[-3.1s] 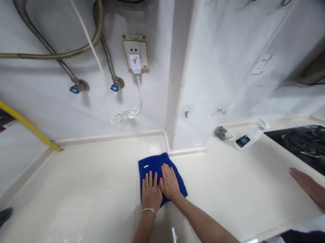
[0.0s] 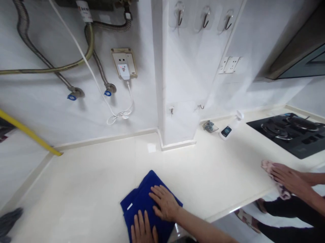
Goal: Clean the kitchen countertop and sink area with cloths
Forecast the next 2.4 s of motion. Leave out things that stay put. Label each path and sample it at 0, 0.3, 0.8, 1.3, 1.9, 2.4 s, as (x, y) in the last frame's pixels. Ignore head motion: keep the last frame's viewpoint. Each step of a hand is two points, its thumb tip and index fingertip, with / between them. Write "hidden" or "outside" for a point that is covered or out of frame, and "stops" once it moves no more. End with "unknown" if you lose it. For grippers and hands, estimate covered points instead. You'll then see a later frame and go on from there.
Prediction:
blue cleaning cloth: (150, 206) (151, 205) (174, 173) (181, 157) (182, 152) (183, 153)
left hand: (151, 226)/(146, 213) (154, 218)/(151, 204) (172, 181)/(172, 170) (177, 170)/(178, 160) (184, 167)/(181, 156) (183, 166)/(182, 158)
right hand: (154, 208)/(150, 193) (158, 184)/(157, 178) (186, 154)/(183, 153) (186, 148)/(185, 140) (190, 140)/(189, 137) (181, 143)/(179, 142)

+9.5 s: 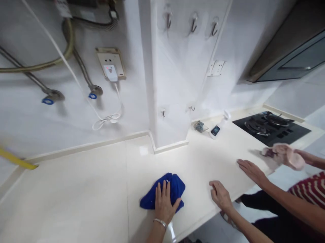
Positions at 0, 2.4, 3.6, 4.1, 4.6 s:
blue cleaning cloth: (164, 192) (150, 175) hidden hidden (178, 183)
left hand: (176, 198)/(169, 183) (156, 174)/(159, 168) unknown
right hand: (215, 191)/(211, 187) (214, 189)/(210, 186) (216, 189)/(211, 183) (209, 186)/(205, 179) (186, 184)/(185, 177)

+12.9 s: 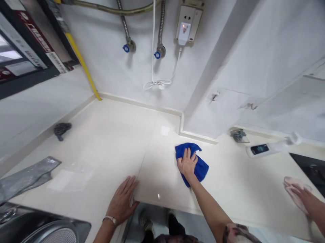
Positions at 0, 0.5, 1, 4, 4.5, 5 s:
blue cleaning cloth: (191, 163) (143, 167) (181, 186) hidden (176, 152) (165, 160)
left hand: (134, 199)/(137, 182) (134, 204)/(137, 185) outside unknown
right hand: (181, 159)/(185, 149) (136, 177)/(132, 164) (174, 191)/(168, 177) unknown

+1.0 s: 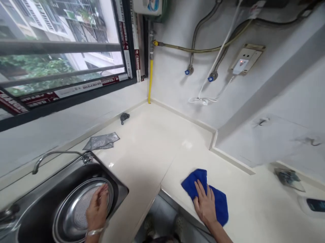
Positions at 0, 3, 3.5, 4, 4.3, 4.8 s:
blue cleaning cloth: (205, 195) hidden (208, 160) (193, 165) (193, 167) (188, 156)

